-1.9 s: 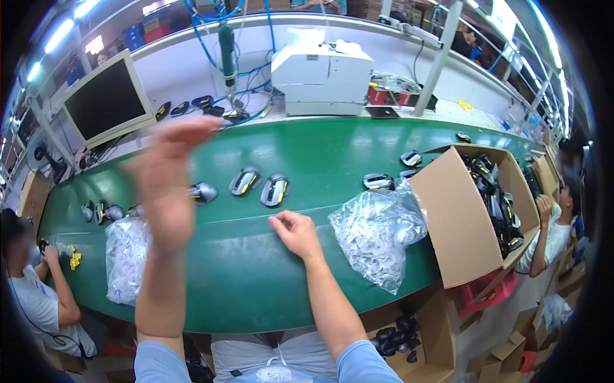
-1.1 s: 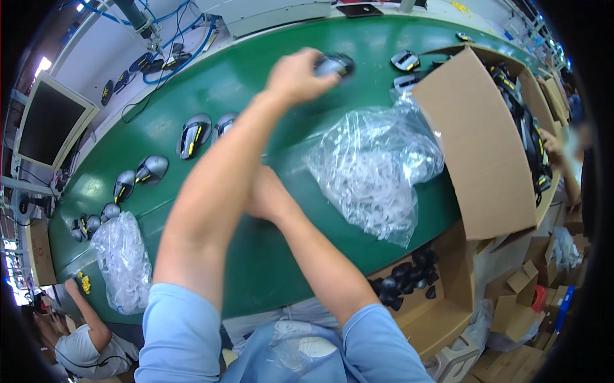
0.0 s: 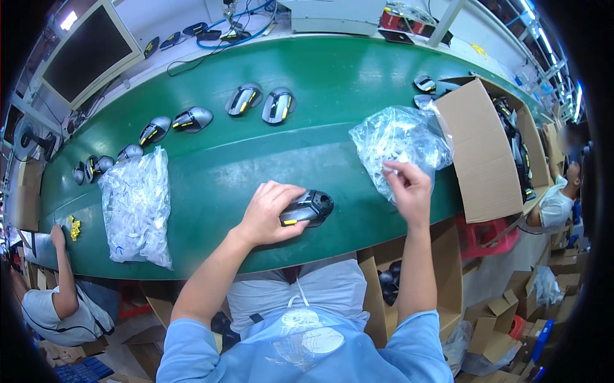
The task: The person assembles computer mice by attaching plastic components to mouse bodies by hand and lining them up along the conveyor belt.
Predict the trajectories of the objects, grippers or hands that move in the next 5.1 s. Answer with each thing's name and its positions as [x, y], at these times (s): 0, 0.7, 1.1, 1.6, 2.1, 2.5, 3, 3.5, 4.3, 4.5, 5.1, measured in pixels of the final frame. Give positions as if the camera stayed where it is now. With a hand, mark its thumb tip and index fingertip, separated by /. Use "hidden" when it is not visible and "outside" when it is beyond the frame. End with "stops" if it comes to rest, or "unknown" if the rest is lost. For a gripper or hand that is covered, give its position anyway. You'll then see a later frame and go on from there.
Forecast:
grey curved mouse cover: hidden hidden hidden hidden hidden hidden hidden [383, 227] [329, 203] [330, 204] [327, 208]
small clear V-shaped plastic piece: [390, 170] [322, 192] [318, 205] hidden hidden hidden hidden hidden hidden hidden hidden
left hand: [302, 222]/[302, 190] [307, 222]/[305, 189] [309, 222]/[318, 191] [310, 223]/[316, 195] [290, 218]/[296, 188] [289, 220]/[299, 190] [295, 220]/[303, 190] [306, 225]/[312, 192] [314, 225]/[319, 191] [314, 225]/[319, 191] [321, 226]/[320, 192]
right hand: [385, 175]/[385, 162] [330, 198]/[330, 192] [323, 206]/[324, 200] [323, 231]/[319, 202] [394, 254]/[393, 254] [387, 266]/[395, 269] [386, 265]/[397, 267] [386, 227]/[381, 222] [330, 218]/[333, 188] [333, 221]/[334, 192] [334, 221]/[332, 197]

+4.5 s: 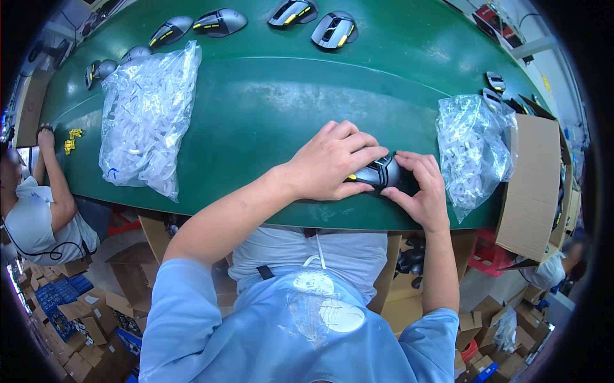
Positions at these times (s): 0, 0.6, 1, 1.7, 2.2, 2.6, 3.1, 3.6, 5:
grey and black mouse body with yellow buttons: [370, 172] [371, 174] [373, 174] [372, 173] [387, 41] [377, 36] stops
grey and black mouse body with yellow buttons: [491, 95] [491, 95] [491, 95] [491, 95] [484, 95] [479, 96] [380, 128] [374, 162] [380, 162]
grey curved mouse cover: [392, 171] [387, 174] [389, 174] [383, 174] [403, 45] [395, 41] stops
left hand: [363, 186]/[384, 151] [370, 190]/[383, 152] [376, 189]/[387, 156] [379, 187]/[386, 157] [396, 67]/[393, 34] [334, 135]/[337, 95] [363, 171]/[373, 107] [359, 177]/[372, 143] [381, 196]/[384, 203]
right hand: [384, 188]/[398, 157] [386, 189]/[392, 163] [389, 186]/[398, 165] [390, 171]/[404, 172] [473, 91]/[472, 87] [474, 103]/[471, 75] [385, 155]/[395, 107] [443, 165]/[443, 158] [385, 177]/[398, 177]

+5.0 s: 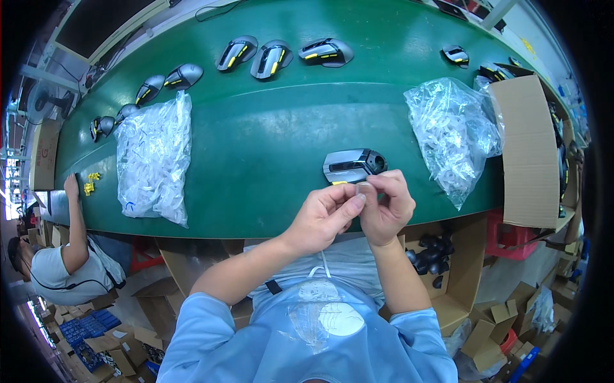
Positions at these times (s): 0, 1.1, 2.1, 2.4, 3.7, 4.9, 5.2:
grey and black mouse body with yellow buttons: [354, 166] [359, 169] [353, 170] [361, 178] [362, 178] [354, 85] [340, 57]
grey curved mouse cover: hidden hidden [456, 234] [402, 196] [379, 175] [367, 83] [355, 53]
left hand: [359, 197]/[365, 203] [353, 184]/[368, 155] [340, 185]/[354, 153] [347, 191]/[365, 162] [365, 192]/[373, 157] [374, 107]/[364, 75] [354, 146]/[348, 106]
right hand: [362, 178]/[373, 175] [366, 196]/[368, 172] [453, 243]/[457, 239] [413, 193]/[411, 180] [388, 182]/[390, 159] [401, 135]/[407, 134] [443, 58]/[432, 35]

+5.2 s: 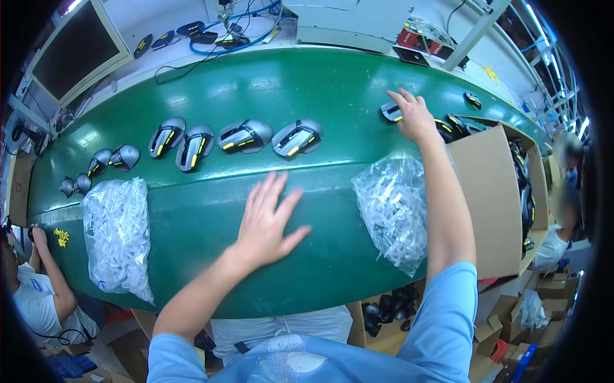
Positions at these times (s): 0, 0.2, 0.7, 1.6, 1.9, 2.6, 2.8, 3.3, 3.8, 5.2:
grey and black mouse body with yellow buttons: [393, 112] [394, 114] [300, 231] [295, 249] [294, 251] [282, 250] [278, 252] [277, 253] [301, 262] [306, 262]
grey curved mouse cover: hidden hidden hidden hidden hidden hidden hidden [396, 293] [321, 263] [325, 256]
small clear V-shaped plastic piece: hidden hidden hidden [339, 244] [303, 249] hidden hidden hidden hidden hidden
left hand: [305, 228]/[298, 191] [303, 237]/[296, 207] [300, 252]/[304, 213] [299, 264]/[289, 227] [299, 266]/[301, 231] [283, 262]/[290, 235] [278, 263]/[285, 234] [276, 263]/[284, 234] [295, 276]/[304, 246] [308, 282]/[310, 251]
right hand: [400, 117]/[389, 93] [402, 124]/[393, 98] [308, 250]/[304, 239] [350, 255]/[348, 242] [306, 257]/[305, 248] [299, 292]/[299, 276] [386, 283]/[387, 282] [392, 293]/[397, 288] [324, 263]/[324, 252] [324, 274]/[324, 254]

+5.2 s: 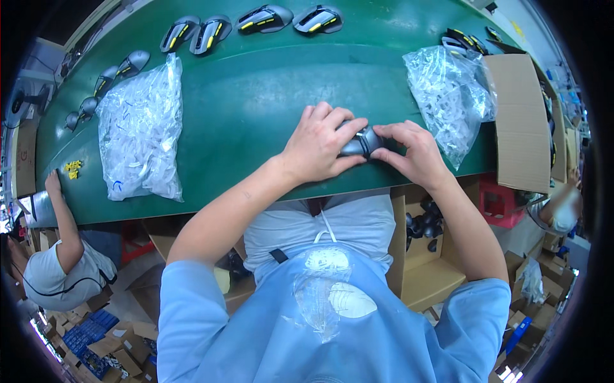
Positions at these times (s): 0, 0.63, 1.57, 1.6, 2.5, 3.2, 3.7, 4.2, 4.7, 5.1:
grey and black mouse body with yellow buttons: [356, 142] [359, 156] [352, 30] [350, 28] [342, 21] stops
grey and black mouse body with yellow buttons: [454, 44] [454, 44] [454, 44] [454, 44] [356, 133] [362, 140] [365, 134] [369, 144] [367, 139] [358, 140]
grey curved mouse cover: [373, 140] [374, 155] [368, 29] [366, 28] [359, 21] stops
small clear V-shaped plastic piece: hidden hidden hidden hidden hidden [437, 108] [376, 117] [382, 119] [377, 138] hidden
left hand: [360, 162]/[365, 124] [367, 169]/[367, 138] [373, 54]/[363, 22] [370, 43]/[358, 12] [352, 160]/[350, 92] [352, 164]/[355, 120] [361, 156]/[375, 129] [376, 152]/[379, 117] [365, 158]/[378, 125] [352, 150]/[367, 121]
right hand: [378, 154]/[378, 131] [369, 146]/[389, 160] [410, 109]/[412, 109] [419, 90]/[421, 88] [351, 153]/[350, 114] [434, 115]/[433, 104] [378, 128]/[380, 117] [380, 137]/[382, 128] [384, 143]/[387, 134] [366, 173]/[371, 145]

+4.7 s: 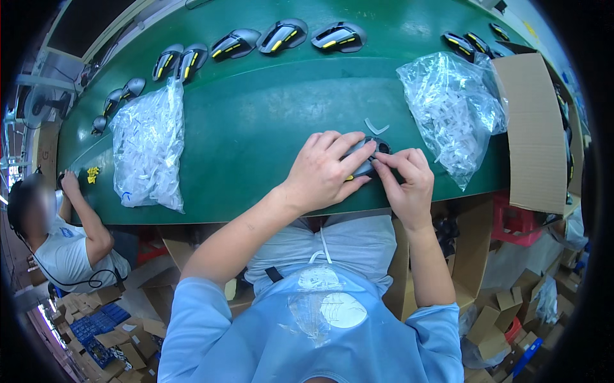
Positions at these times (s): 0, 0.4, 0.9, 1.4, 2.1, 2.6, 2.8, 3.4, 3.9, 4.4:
grey and black mouse body with yellow buttons: [362, 159] [353, 160] [345, 162] [358, 165] [348, 171] [347, 172] [347, 172] [349, 173] [350, 174] [353, 178]
grey curved mouse cover: hidden hidden hidden [439, 203] [372, 168] [368, 167] [370, 169] [369, 165] [366, 171] [368, 179]
left hand: [360, 178]/[371, 145] [347, 170]/[360, 141] [337, 172]/[354, 142] [340, 179]/[363, 152] [341, 186]/[357, 144] [347, 186]/[354, 148] unknown
right hand: [379, 163]/[381, 153] [360, 193]/[364, 166] [427, 222]/[435, 219] [454, 207]/[444, 199] [372, 165]/[379, 149] [364, 184]/[365, 147] [368, 188]/[370, 151] [364, 187]/[367, 147] [370, 185]/[369, 158] [363, 173]/[385, 185]

